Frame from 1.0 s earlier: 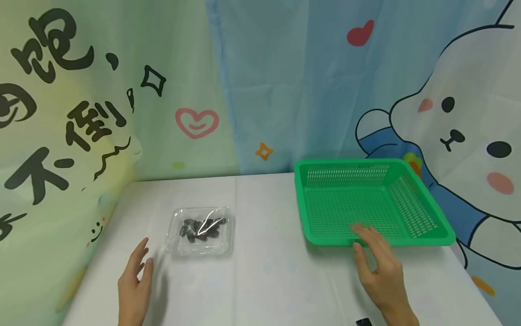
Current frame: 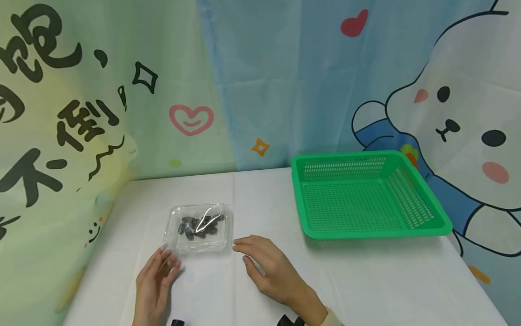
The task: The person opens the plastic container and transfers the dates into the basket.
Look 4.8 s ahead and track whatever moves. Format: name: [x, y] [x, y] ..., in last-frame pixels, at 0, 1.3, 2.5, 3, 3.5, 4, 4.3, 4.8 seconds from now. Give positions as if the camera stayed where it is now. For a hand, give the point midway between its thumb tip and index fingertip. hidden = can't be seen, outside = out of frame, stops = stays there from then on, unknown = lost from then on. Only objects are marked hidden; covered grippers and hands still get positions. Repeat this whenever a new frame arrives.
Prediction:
right hand: [247, 250] [180, 254] [179, 250] [179, 251] [180, 248] [178, 247] [193, 242] [214, 239]

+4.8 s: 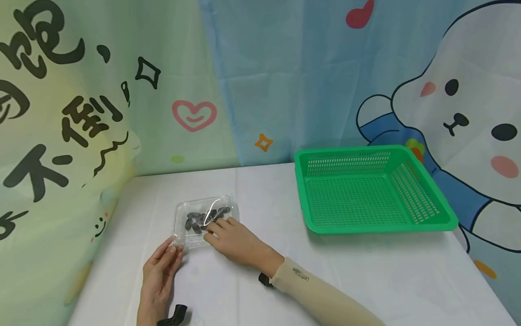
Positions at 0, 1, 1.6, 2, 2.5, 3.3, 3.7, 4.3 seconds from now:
right hand: [218, 235] [240, 229] [240, 230] [238, 228] [237, 227] [234, 219] [232, 195] [235, 174]

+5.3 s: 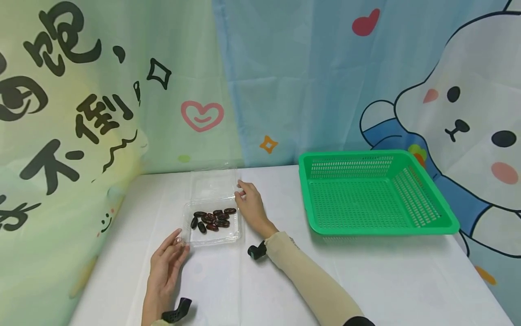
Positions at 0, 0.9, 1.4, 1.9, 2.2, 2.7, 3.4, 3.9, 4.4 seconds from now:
right hand: [245, 186] [245, 189] [237, 197] [227, 211] [226, 215] [229, 213] [229, 213] [230, 215] [233, 215]

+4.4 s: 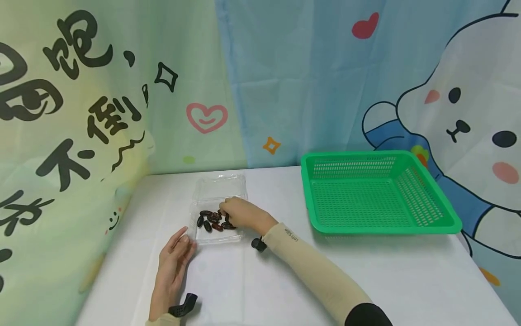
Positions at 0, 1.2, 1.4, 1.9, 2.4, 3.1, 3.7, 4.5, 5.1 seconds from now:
dark brown date: [226, 217] [259, 171] [269, 166] [301, 156] [315, 165] [316, 183] [316, 187] stops
right hand: [236, 214] [265, 168] [276, 164] [308, 154] [322, 163] [321, 179] [321, 184] [321, 178] [310, 175]

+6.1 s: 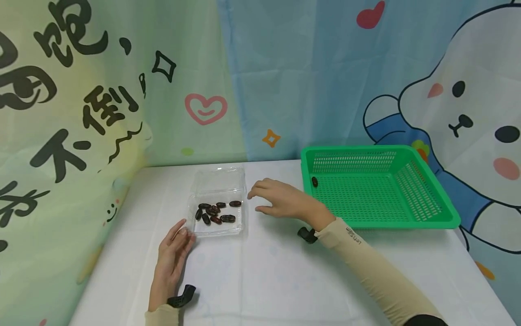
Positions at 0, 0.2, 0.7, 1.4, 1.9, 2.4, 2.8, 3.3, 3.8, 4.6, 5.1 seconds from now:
dark brown date: [228, 218] [228, 218] [228, 218] [225, 218] [222, 218] [221, 218] [220, 219] [217, 220] [236, 196] [293, 160] [317, 160]
right hand: [259, 204] [249, 209] [235, 216] [233, 215] [232, 215] [234, 217] [230, 220] [225, 217] [242, 196] [298, 158] [320, 158]

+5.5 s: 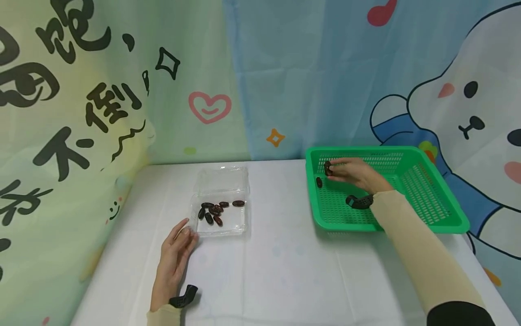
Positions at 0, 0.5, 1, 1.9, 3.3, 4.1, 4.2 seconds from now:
dark brown date: [328, 168] [333, 179] [335, 181] stops
right hand: [334, 166] [338, 174] [341, 180] [341, 175] [261, 186] [230, 208] [227, 209]

